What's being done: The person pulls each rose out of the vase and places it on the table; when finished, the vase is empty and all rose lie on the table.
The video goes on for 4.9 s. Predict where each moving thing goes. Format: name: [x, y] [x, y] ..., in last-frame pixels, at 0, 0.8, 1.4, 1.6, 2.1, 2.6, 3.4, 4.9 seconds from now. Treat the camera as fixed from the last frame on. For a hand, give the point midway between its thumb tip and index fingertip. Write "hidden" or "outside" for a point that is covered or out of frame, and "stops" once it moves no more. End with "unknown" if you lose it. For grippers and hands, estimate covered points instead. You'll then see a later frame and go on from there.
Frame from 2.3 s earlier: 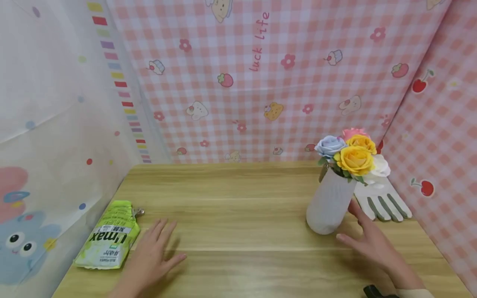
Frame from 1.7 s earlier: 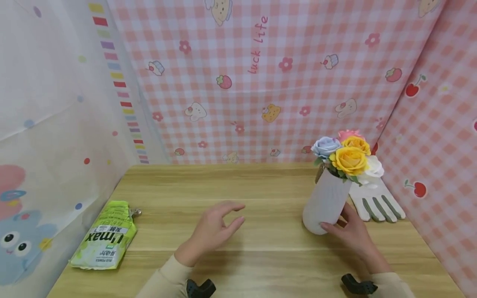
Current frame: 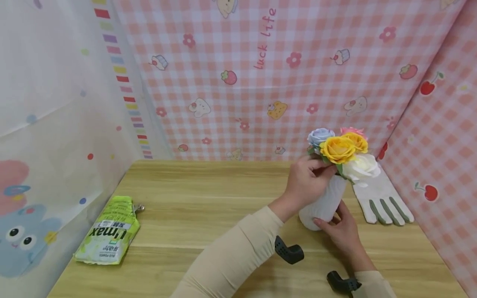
yellow rose: [338, 150] [318, 140] [273, 139] [242, 137] [182, 151] [185, 157] [184, 173] [184, 174]
left hand: [331, 166] [323, 157] [294, 150] [269, 145] [208, 155] [191, 173] [183, 182] [177, 193]

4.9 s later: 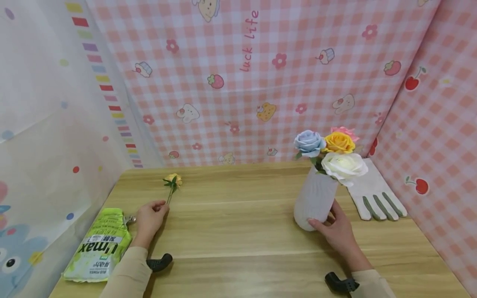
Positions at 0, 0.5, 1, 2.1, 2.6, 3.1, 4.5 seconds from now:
left hand: [169, 201] [167, 194] [210, 173] [307, 162] [309, 161] stops

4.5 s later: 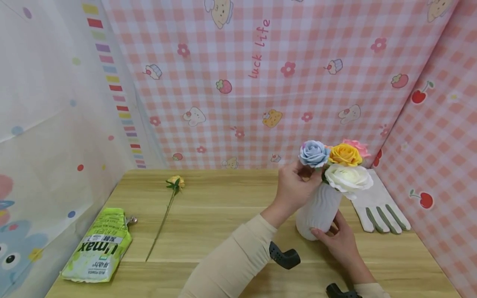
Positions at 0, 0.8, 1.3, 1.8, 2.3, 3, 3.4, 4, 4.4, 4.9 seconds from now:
light blue rose: [314, 154] [302, 146] [272, 134] [202, 134] [187, 149] [204, 178] [205, 187] [206, 197] [208, 192] [199, 183]
left hand: [315, 166] [311, 161] [288, 149] [226, 141] [201, 162] [205, 189] [204, 199] [205, 224] [198, 222] [189, 211]

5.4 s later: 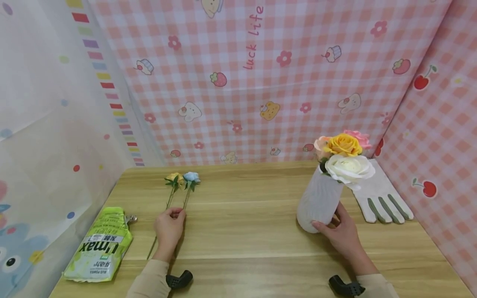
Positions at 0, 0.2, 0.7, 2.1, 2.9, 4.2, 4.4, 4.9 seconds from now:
white rose: [350, 169] [350, 169] [350, 169] [350, 169] [350, 163] [315, 144] [314, 145] [308, 142]
left hand: [185, 208] [185, 208] [182, 202] [325, 176] [333, 175] [313, 164] [313, 165] [311, 159]

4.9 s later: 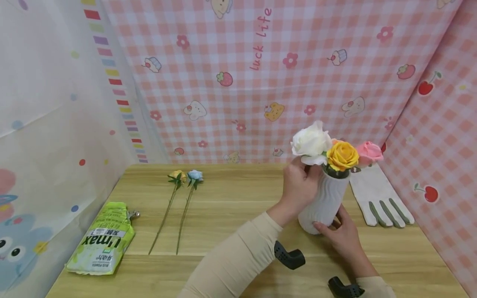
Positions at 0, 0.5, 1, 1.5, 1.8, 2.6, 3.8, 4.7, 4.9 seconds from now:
white rose: [312, 143] [311, 140] [305, 136] [296, 127] [285, 123] [286, 111] [178, 131] [220, 160] [222, 167]
left hand: [315, 160] [316, 158] [317, 155] [310, 147] [303, 140] [301, 133] [201, 141] [220, 178] [221, 182]

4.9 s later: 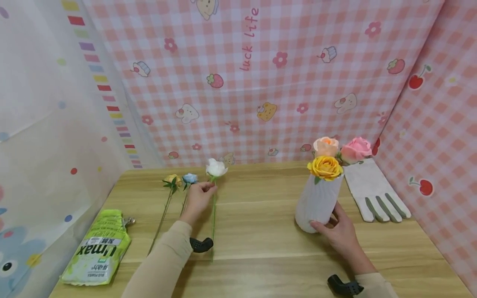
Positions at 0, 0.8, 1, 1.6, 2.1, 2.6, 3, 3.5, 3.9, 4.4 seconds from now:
white rose: [216, 169] [213, 176] [212, 177] stops
left hand: [216, 184] [210, 195] [210, 196] [209, 195] [208, 195] [210, 198] [207, 191] [258, 170] [304, 171] [319, 173]

